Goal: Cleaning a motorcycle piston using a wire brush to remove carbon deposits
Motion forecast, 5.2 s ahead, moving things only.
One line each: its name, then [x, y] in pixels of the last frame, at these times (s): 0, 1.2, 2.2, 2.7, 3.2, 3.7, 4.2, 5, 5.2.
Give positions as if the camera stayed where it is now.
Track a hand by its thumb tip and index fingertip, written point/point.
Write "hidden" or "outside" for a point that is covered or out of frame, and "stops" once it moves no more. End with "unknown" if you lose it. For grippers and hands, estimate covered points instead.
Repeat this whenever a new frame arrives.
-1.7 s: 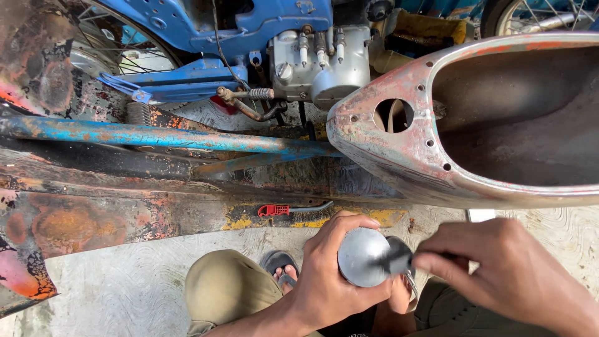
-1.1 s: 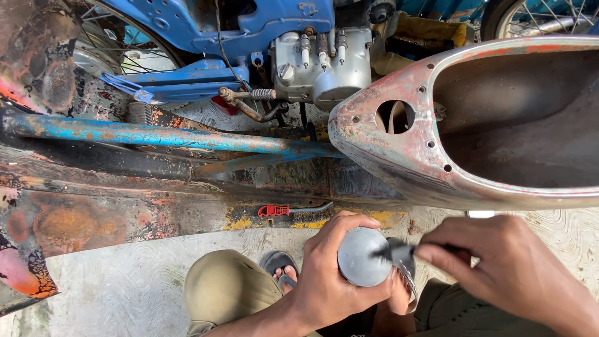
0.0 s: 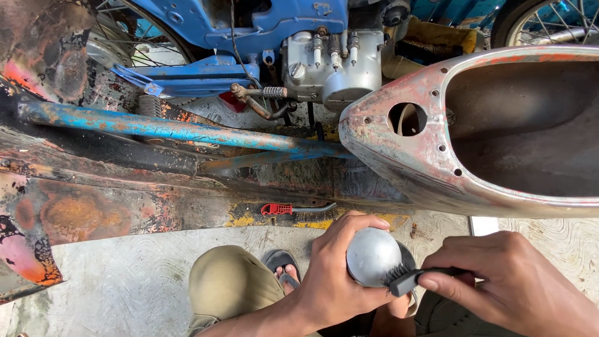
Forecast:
silver metal piston: [373, 257] [370, 256] [363, 262] stops
small black wire brush: [418, 275] [420, 256] [419, 256] [419, 250] [418, 256] [422, 249] [420, 260] [415, 268] [416, 258]
left hand: [405, 283]/[383, 226] [397, 273]/[380, 225] [388, 274]/[379, 230] [385, 270]/[378, 234] [388, 271]/[379, 234] [387, 274]/[380, 236] [392, 280]/[381, 236] [390, 275]/[381, 237] [385, 264]/[380, 235]
right hand: [423, 284]/[420, 278] [429, 261]/[430, 260] [423, 264]/[416, 253] [422, 255]/[420, 246] [420, 264]/[415, 257] [423, 255]/[422, 254] [423, 268]/[418, 266] [422, 277]/[414, 273] [420, 265]/[415, 263]

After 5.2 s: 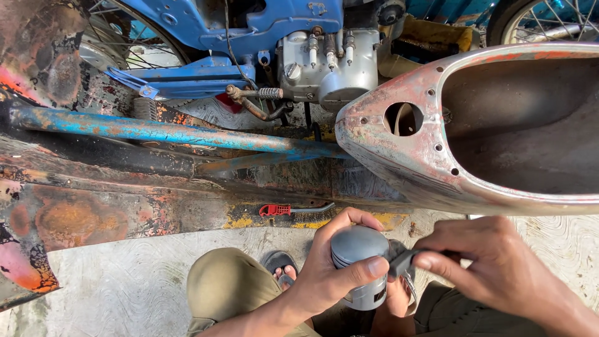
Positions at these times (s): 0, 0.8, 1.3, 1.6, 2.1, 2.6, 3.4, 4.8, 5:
silver metal piston: [361, 265] [358, 263] [359, 263] [357, 263] [356, 268] [359, 269] [365, 262] [367, 253] [366, 253]
small black wire brush: [414, 256] [412, 250] [396, 291] [395, 292] [409, 260] [405, 282] [406, 278] [402, 276] [403, 271]
left hand: [383, 264]/[378, 234] [376, 254]/[374, 231] [381, 256]/[375, 231] [376, 256]/[372, 232] [374, 259]/[375, 234] [374, 262]/[376, 237] [374, 254]/[378, 223] [369, 244]/[377, 214] [367, 242]/[375, 213]
right hand: [418, 263]/[413, 261] [418, 258]/[417, 251] [399, 300]/[396, 300] [400, 303]/[396, 295] [415, 267]/[411, 260] [411, 292]/[406, 279] [409, 291]/[409, 272] [407, 288]/[409, 270] [408, 280]/[408, 266]

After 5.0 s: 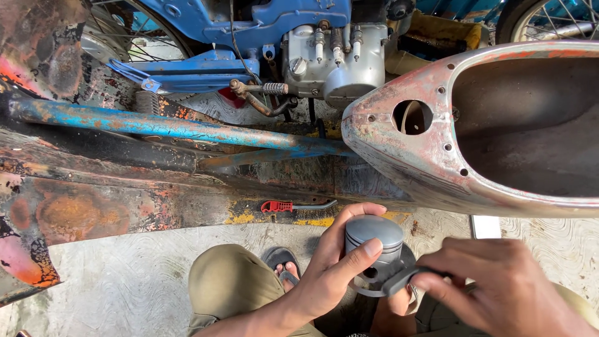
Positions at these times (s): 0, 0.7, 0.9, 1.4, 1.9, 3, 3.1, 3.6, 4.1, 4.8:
silver metal piston: [373, 255] [375, 252] [375, 254] [373, 251] [372, 252] [412, 335] [414, 333] [385, 269] [367, 258] [367, 256]
small black wire brush: [410, 273] [403, 282] [416, 260] [404, 279] [414, 260] [392, 313] [397, 311] [455, 276] [413, 263] [402, 282]
left hand: [375, 244]/[383, 214] [377, 243]/[383, 213] [377, 242]/[384, 214] [376, 240]/[382, 212] [376, 242]/[382, 214] [421, 336]/[430, 316] outside/[435, 322] [414, 302]/[409, 254] [387, 246]/[383, 225] [387, 244]/[382, 223]
right hand: [416, 283]/[415, 269] [408, 291]/[407, 277] [423, 272]/[424, 260] [410, 290]/[407, 273] [421, 267]/[422, 260] [405, 316]/[362, 299] [407, 314]/[374, 305] [460, 284]/[457, 273] [421, 271]/[423, 262] [406, 290]/[405, 279]

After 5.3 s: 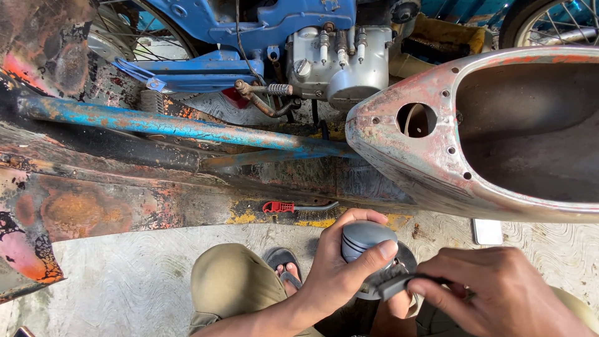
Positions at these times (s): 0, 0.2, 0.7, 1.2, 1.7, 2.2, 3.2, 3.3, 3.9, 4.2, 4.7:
small black wire brush: [408, 280] [404, 285] [415, 268] [401, 286] [408, 275] [414, 269] [415, 265] [402, 283] [406, 278] [402, 284] [414, 267]
right hand: [412, 289]/[412, 281] [407, 295]/[407, 285] [423, 277]/[422, 269] [406, 292]/[404, 282] [412, 286]/[412, 277] [420, 277]/[421, 270] [421, 273]/[427, 271] [407, 294]/[405, 290] [414, 284]/[414, 282] [407, 294]/[408, 296] [420, 276]/[423, 268]

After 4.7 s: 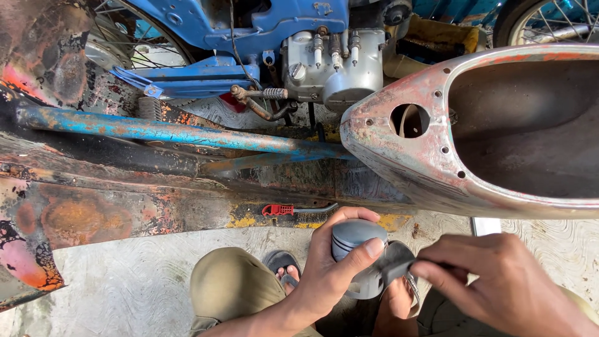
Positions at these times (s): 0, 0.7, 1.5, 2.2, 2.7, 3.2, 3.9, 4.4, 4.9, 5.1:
silver metal piston: [360, 257] [362, 258] [364, 257] [362, 257] [361, 258] [362, 256] [360, 258] [355, 256] [345, 247] [346, 245]
small black wire brush: [410, 265] [397, 289] [408, 267] [397, 281] [409, 260] [404, 269] [415, 251] [413, 260] [405, 261] [408, 256]
left hand: [379, 245]/[377, 223] [380, 244]/[381, 228] [377, 239]/[381, 225] [377, 238]/[380, 224] [373, 238]/[380, 226] [375, 239]/[380, 224] [367, 238]/[380, 224] [357, 236]/[377, 221] [346, 233]/[359, 209] [351, 238]/[358, 208]
right hand: [416, 274]/[418, 267] [401, 296]/[400, 293] [414, 275]/[415, 272] [402, 291]/[401, 285] [415, 267]/[420, 262] [410, 279]/[408, 279] [416, 267]/[416, 264] [420, 265]/[418, 263] [413, 264]/[412, 271] [417, 259]/[415, 265]

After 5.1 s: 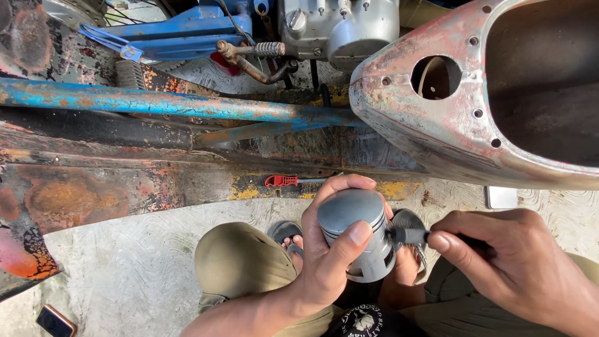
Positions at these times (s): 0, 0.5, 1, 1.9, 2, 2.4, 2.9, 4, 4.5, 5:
silver metal piston: [358, 235] [359, 234] [357, 232] [357, 229] [357, 228] [357, 230] [359, 232] [364, 224] [367, 230] [363, 231]
small black wire brush: [426, 238] [425, 249] [426, 249] [427, 237] [425, 239] [422, 246] [423, 249] [448, 238] [442, 242] [444, 246]
left hand: [365, 229]/[371, 188] [371, 232]/[370, 186] [371, 228]/[371, 185] [370, 222]/[370, 182] [369, 219]/[371, 182] [370, 222]/[371, 182] [371, 223]/[373, 184] [350, 198]/[389, 178] [364, 213]/[393, 186] [360, 216]/[390, 186]
right hand: [437, 242]/[433, 246] [435, 254]/[430, 257] [435, 252]/[432, 257] [436, 240]/[433, 247] [433, 244]/[432, 250] [432, 251]/[427, 253] [434, 254]/[428, 255] [455, 243]/[452, 236] [449, 247]/[446, 235] [453, 249]/[449, 241]

